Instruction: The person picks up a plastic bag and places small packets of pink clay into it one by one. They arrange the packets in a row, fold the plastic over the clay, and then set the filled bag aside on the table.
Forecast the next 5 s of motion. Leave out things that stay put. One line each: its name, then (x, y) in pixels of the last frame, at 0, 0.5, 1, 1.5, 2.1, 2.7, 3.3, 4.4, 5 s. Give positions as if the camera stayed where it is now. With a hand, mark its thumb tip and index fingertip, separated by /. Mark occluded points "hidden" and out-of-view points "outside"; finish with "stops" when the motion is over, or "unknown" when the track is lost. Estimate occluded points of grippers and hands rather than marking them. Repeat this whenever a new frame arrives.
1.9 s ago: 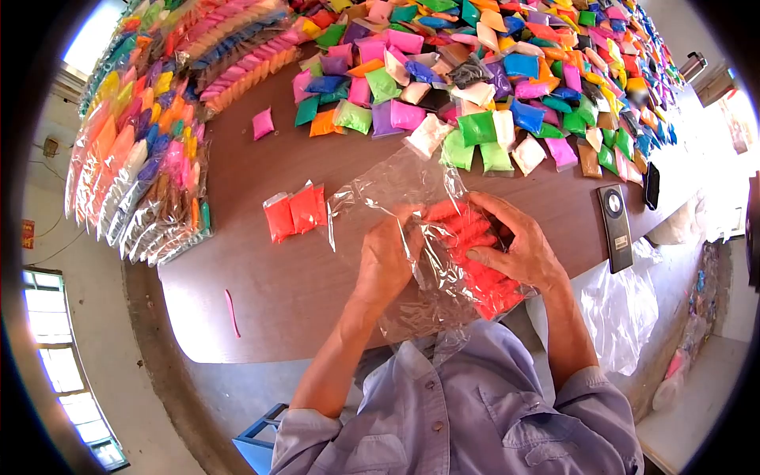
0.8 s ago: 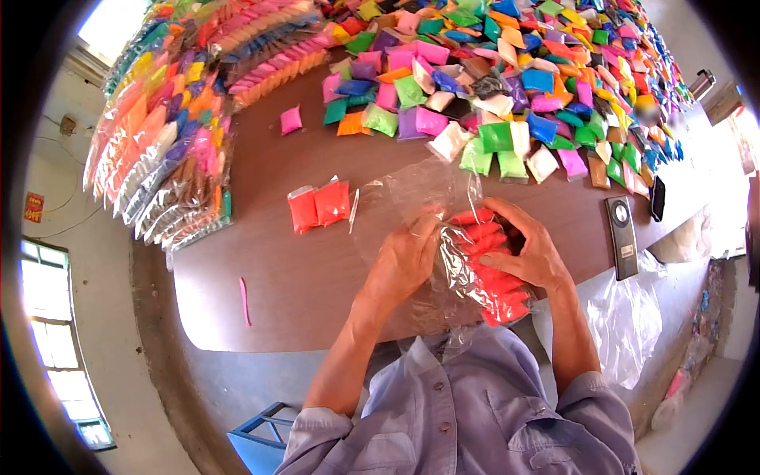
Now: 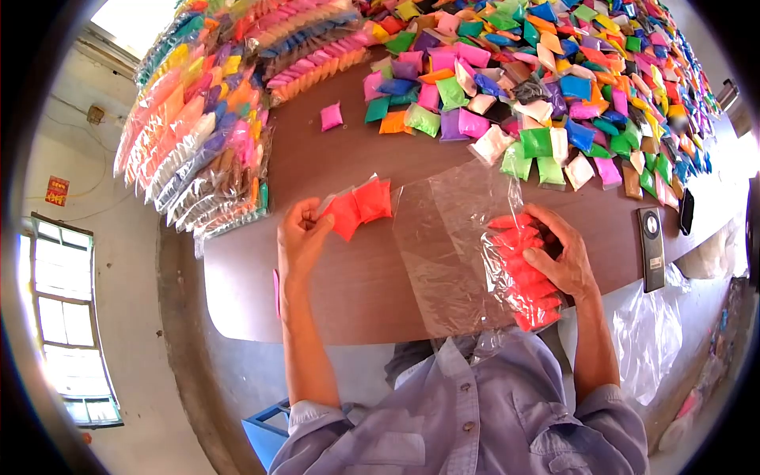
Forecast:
coral pink clay packet: (341, 215) (445, 238) (492, 215) (506, 211) (508, 209) (506, 212) (505, 211) hidden hidden
coral pink clay packet: hidden (349, 208) (349, 208) (349, 208) (349, 208) (348, 216) (422, 240) (512, 199) (512, 200)
left hand: (328, 210)/(317, 197) (427, 237)/(421, 235) (468, 222)/(467, 211) (477, 221)/(488, 200) (479, 222)/(489, 200) (340, 211)/(331, 193) (401, 239)/(393, 235) (475, 209)/(485, 192) (394, 211)/(390, 200)
right hand: (525, 251)/(530, 206) (526, 252)/(530, 204) (525, 251)/(532, 202) (524, 240)/(530, 196) (526, 241)/(531, 197) (526, 242)/(531, 198) (526, 242)/(531, 200) (524, 223)/(531, 183) (528, 222)/(535, 185)

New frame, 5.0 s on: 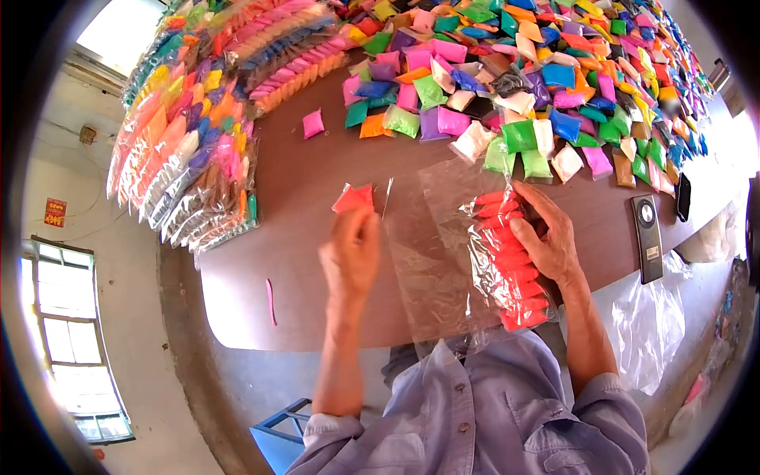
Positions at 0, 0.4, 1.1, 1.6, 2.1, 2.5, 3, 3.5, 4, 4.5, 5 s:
coral pink clay packet: (353, 201) (349, 218) (462, 199) (468, 191) (491, 185) (500, 189) hidden hidden hidden hidden hidden
coral pink clay packet: hidden (362, 205) (362, 205) (362, 205) (362, 205) (362, 205) (362, 205) (361, 205) (366, 225) (451, 207) (468, 195)
left hand: (376, 216)/(371, 205) (342, 211)/(335, 203) (452, 206)/(449, 196) (453, 204)/(452, 189) (467, 189)/(473, 177) (477, 190)/(479, 185) (459, 225)/(455, 199) (353, 208)/(339, 196) (361, 233)/(352, 224) (433, 216)/(427, 208) (443, 215)/(447, 191)

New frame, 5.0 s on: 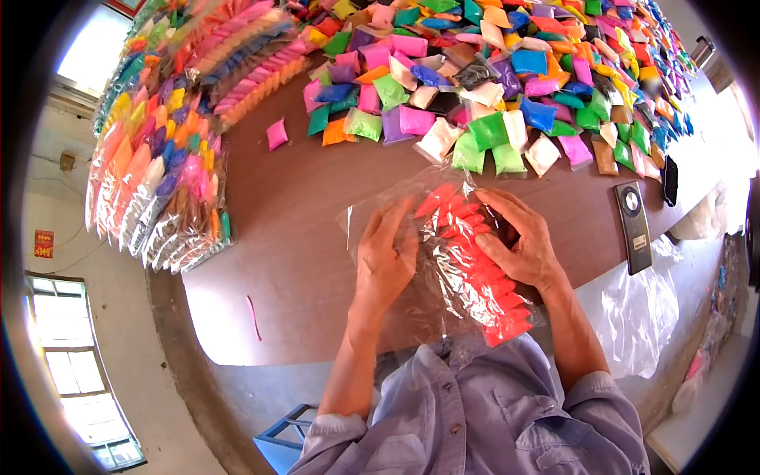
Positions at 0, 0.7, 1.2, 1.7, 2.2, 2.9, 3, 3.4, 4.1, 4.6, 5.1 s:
clear plastic bag: (439, 259) (439, 257) (433, 263) (407, 271) (403, 272) (356, 256) (354, 249) (328, 258) (335, 249) (341, 246) (345, 244)
coral pink clay packet: (435, 199) (453, 189) (451, 190) hidden hidden hidden hidden hidden hidden hidden hidden
left hand: (410, 223)/(411, 197) (422, 206)/(427, 185) (419, 299)/(405, 262) (352, 308)/(335, 274) (342, 311)/(320, 280) (292, 256)/(285, 253) (281, 257)/(275, 254) (315, 314)/(301, 302) (347, 308)/(313, 285) (388, 286)/(354, 252) (414, 266)/(380, 222)
right hand: (481, 234)/(481, 189) (479, 239)/(479, 186) (469, 237)/(473, 189) (447, 260)/(466, 213) (452, 254)/(469, 217) (440, 267)/(445, 242) (444, 265)/(445, 241) (440, 248)/(438, 224) (440, 250)/(434, 224) (445, 245)/(440, 222) (446, 240)/(444, 223)

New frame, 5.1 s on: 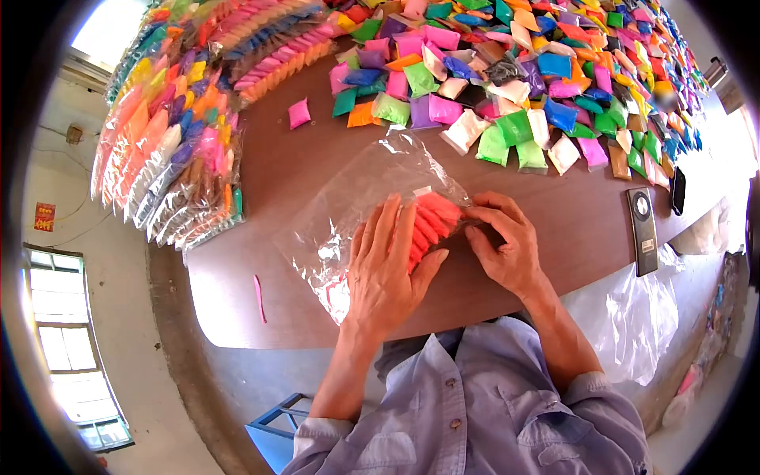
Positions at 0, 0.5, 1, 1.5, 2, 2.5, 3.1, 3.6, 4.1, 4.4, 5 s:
clear plastic bag: (370, 223) (375, 218) (373, 225) (369, 225) (371, 228) (364, 228) (355, 236) (352, 242) (359, 247) stops
left hand: (438, 250)/(409, 203) (438, 243)/(405, 199) (432, 257)/(402, 211) (425, 260)/(391, 218) (407, 283)/(369, 244) (390, 302)/(349, 263) (378, 301)/(340, 267) (375, 305)/(342, 270) (368, 312)/(334, 276) (366, 315)/(339, 283) (344, 286)/(336, 274)
right hand: (470, 227)/(470, 209) (472, 222)/(472, 207) (472, 226)/(471, 211) (471, 224)/(470, 209) (471, 226)/(470, 211) (466, 233)/(467, 212) (413, 270)/(394, 225) (401, 285)/(377, 238) (401, 293)/(383, 246) (400, 301)/(388, 258) (378, 282)/(398, 239)

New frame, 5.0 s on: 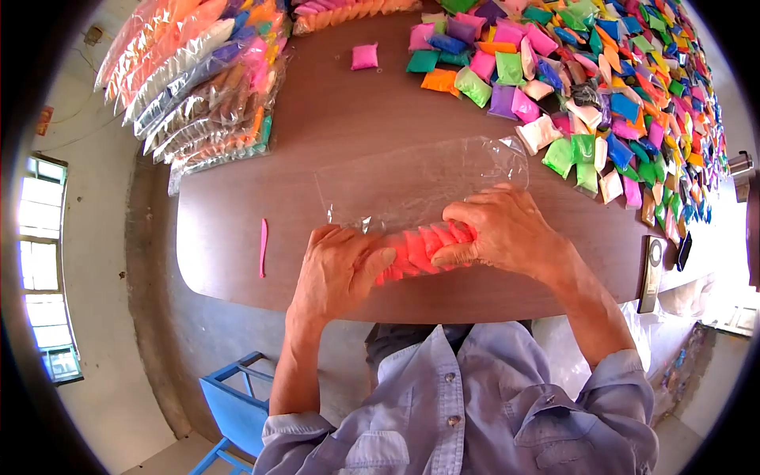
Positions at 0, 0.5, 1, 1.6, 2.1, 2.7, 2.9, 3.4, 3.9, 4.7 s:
clear plastic bag: (422, 218) (416, 215) (407, 212) (413, 208) (413, 210) (412, 226) (414, 229) (415, 229) (416, 227) (378, 195)
left hand: (389, 255)/(377, 240) (382, 211)/(369, 206) (364, 180)/(351, 171) (354, 169)/(345, 163) (351, 205)/(350, 197) (379, 261)/(351, 216) (375, 261)/(349, 217) (457, 257)/(437, 198) (383, 260)/(346, 213) (262, 254)/(240, 245)
right hand: (435, 259)/(457, 219) (429, 218)/(465, 204) (431, 200)/(455, 179) (425, 181)/(441, 138) (428, 187)/(455, 173) (453, 236)/(455, 183) (464, 247)/(462, 185) (465, 242)/(464, 193) (463, 242)/(466, 195) (429, 214)/(435, 168)

